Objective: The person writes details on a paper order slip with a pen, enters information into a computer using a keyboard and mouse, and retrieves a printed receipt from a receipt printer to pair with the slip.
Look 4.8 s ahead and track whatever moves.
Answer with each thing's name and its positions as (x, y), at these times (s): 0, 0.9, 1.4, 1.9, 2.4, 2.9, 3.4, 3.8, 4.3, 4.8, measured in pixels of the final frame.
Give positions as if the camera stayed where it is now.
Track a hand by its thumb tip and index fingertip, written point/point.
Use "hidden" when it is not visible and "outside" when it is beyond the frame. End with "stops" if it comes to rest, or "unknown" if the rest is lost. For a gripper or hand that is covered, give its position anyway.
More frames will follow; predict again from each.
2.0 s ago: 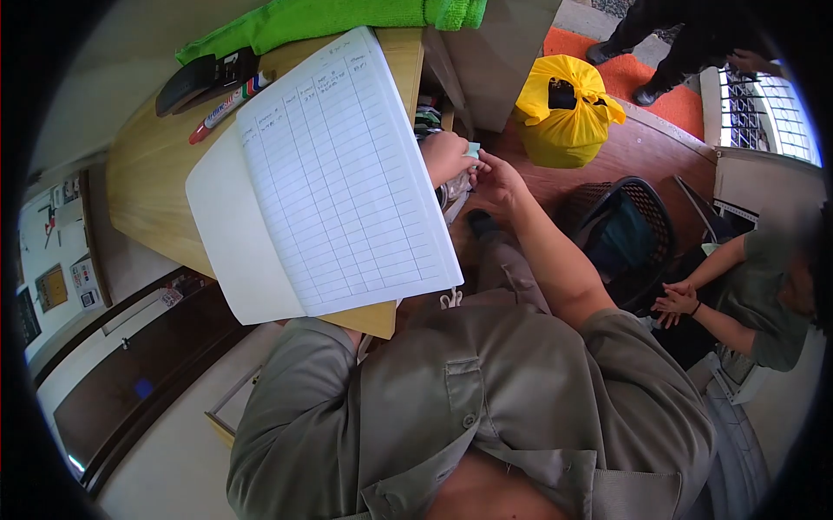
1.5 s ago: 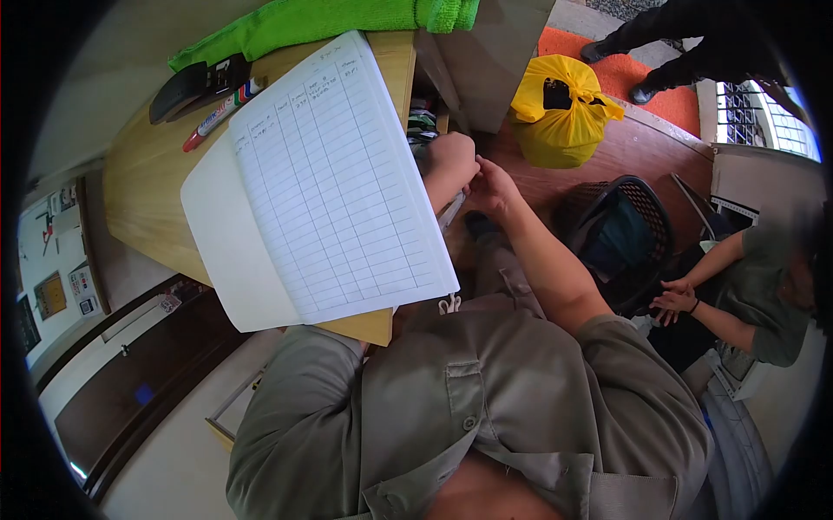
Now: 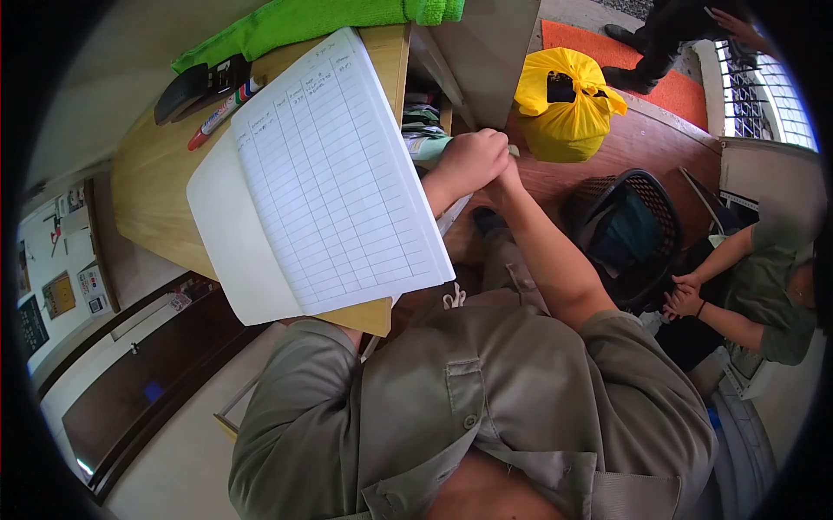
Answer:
green paper order slip: (432, 148) (554, 249) (406, 404) (355, 427) (297, 240) (288, 253) (218, 307) (208, 309) (230, 315) (291, 223)
left hand: (504, 149)/(499, 141) (379, 196)/(401, 189) (397, 354)/(429, 344) (309, 408)/(331, 395) (242, 202)/(226, 148) (235, 214)/(232, 175) (177, 282)/(159, 248) (163, 271)/(151, 246) (169, 266)/(164, 241) (257, 141)/(276, 121)
right hand: (482, 144)/(482, 139) (574, 241)/(565, 223) (430, 433)/(401, 433) (398, 446)/(376, 439) (302, 288)/(298, 247) (307, 263)/(300, 197) (216, 289)/(185, 249) (205, 306)/(182, 285) (225, 291)/(203, 272) (235, 204)/(215, 159)

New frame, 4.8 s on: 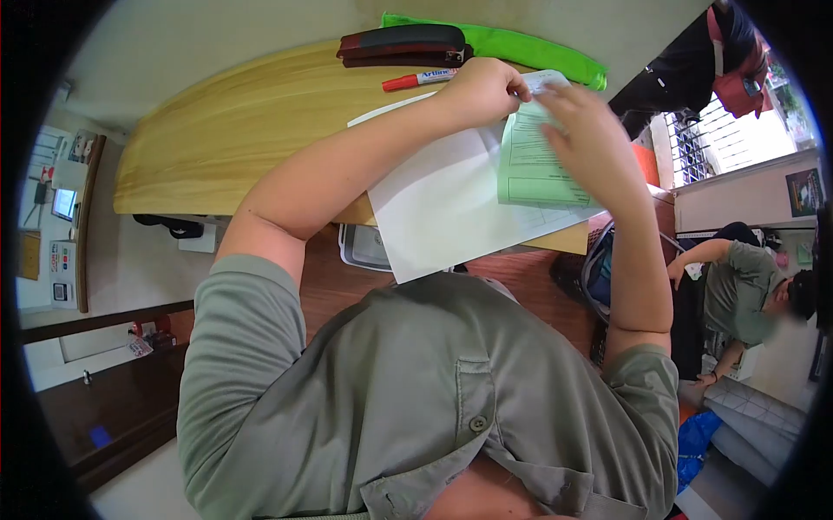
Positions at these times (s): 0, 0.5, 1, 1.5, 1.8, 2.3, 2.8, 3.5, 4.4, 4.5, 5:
green paper order slip: (536, 159) (542, 138) (571, 163) (581, 153) hidden hidden hidden hidden (585, 93) (564, 130) (528, 125)
clear ballpoint pen: hidden hidden hidden hidden hidden hidden hidden hidden (481, 452) (547, 438) (658, 185)
left hand: (511, 101)/(523, 97) (544, 159)/(562, 138) (546, 182)/(583, 195) (569, 214)/(593, 182) (570, 209)/(593, 178) (577, 201)/(599, 173) unknown
right hand: (553, 116)/(548, 86) (512, 217)/(522, 160) (511, 378)/(521, 371) (388, 450)/(389, 447) (285, 478)/(283, 476) (303, 487)/(301, 482) (305, 486)/(301, 484) (301, 477)/(300, 479) (498, 443)/(495, 439) (565, 448)/(566, 428) (726, 240)/(677, 168)

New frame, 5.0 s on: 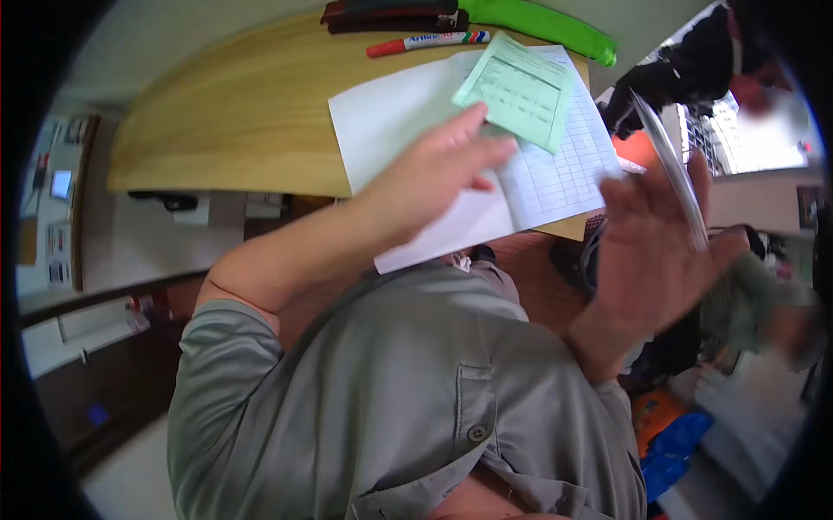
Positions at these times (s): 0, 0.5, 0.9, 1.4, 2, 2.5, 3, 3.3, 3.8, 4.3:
green paper order slip: (521, 91) (524, 135) (494, 118) (492, 111) (498, 111) (498, 113) (496, 114) (495, 112) (495, 109) hidden
clear ballpoint pen: (672, 169) (606, 94) (562, 65) (644, 61) (632, 70) (674, 105) (557, 79) (571, 103) (589, 119) (600, 108)
left hand: (507, 133)/(489, 103) (535, 241)/(554, 188) (517, 224)/(534, 165) (511, 227)/(532, 167) (508, 223)/(524, 167) stops
right hand: (745, 245)/(696, 150) (625, 63)/(586, 68) (543, 71)/(541, 65) (615, 8)/(585, 4) (627, 19)/(604, 16) (736, 85)/(711, 114) (592, 54)/(542, 61) (523, 88)/(539, 84) (535, 95)/(552, 103) (545, 85)/(560, 93)

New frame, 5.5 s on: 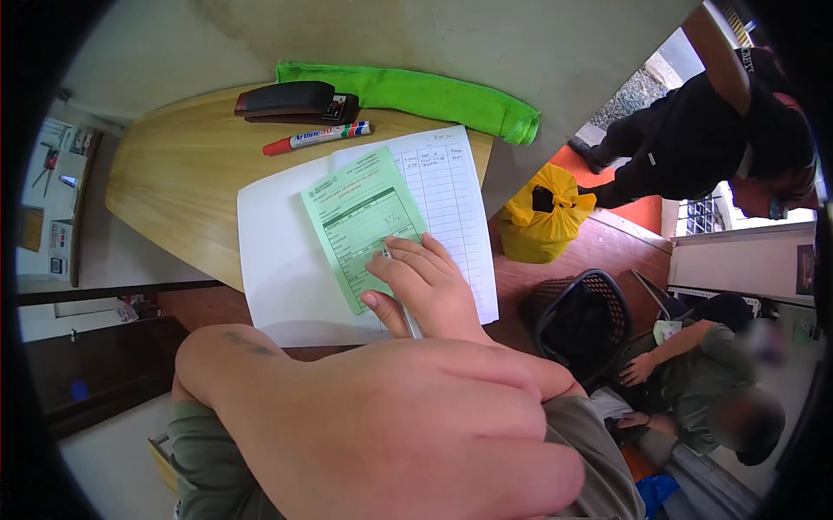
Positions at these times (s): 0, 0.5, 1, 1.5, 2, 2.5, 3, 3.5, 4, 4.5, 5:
green paper order slip: (367, 229) (364, 227) (380, 255) (364, 250) (358, 249) stops
clear ballpoint pen: (406, 312) (417, 341) (433, 299) (457, 254) (404, 241) (399, 246) (400, 246) (409, 245) (401, 262) (394, 262) (402, 262)
left hand: outside/(531, 504) (360, 325)/(359, 288) (350, 314)/(367, 264) (338, 311)/(354, 260) (340, 315)/(348, 252) (334, 313)/(339, 252) unknown
right hand: (368, 292)/(375, 264) (372, 294)/(379, 270) (382, 222)/(395, 214) (413, 177)/(436, 169) (374, 209)/(380, 213) (377, 212)/(380, 222) (379, 208)/(382, 220) (388, 202)/(389, 216) (381, 221)/(384, 233) stops

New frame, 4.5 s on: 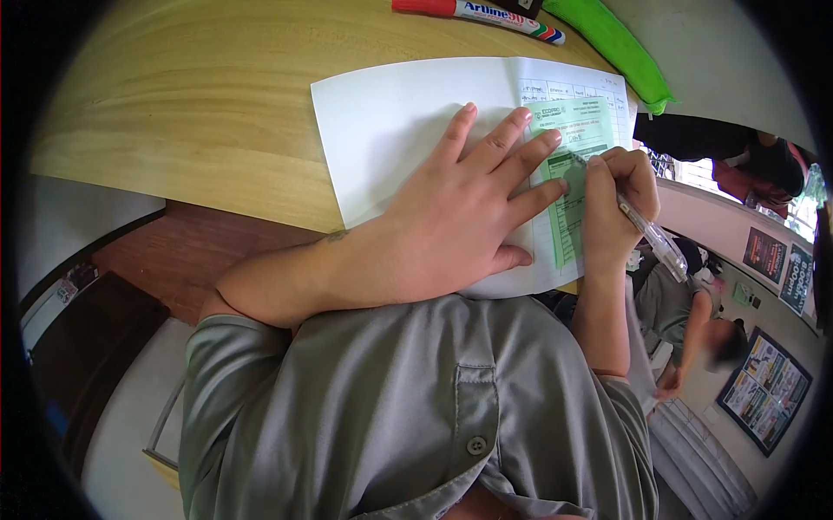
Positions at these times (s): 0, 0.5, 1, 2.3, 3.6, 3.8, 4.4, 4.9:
clear ballpoint pen: (631, 213) (639, 216) (639, 217) (636, 203) (654, 200) (648, 203) stops
right hand: (589, 156)/(604, 176) (595, 157)/(607, 175) (598, 154)/(609, 171) (597, 147)/(608, 164) (615, 147)/(630, 164) (609, 148)/(623, 165) (604, 153)/(620, 169) (607, 149)/(622, 163)

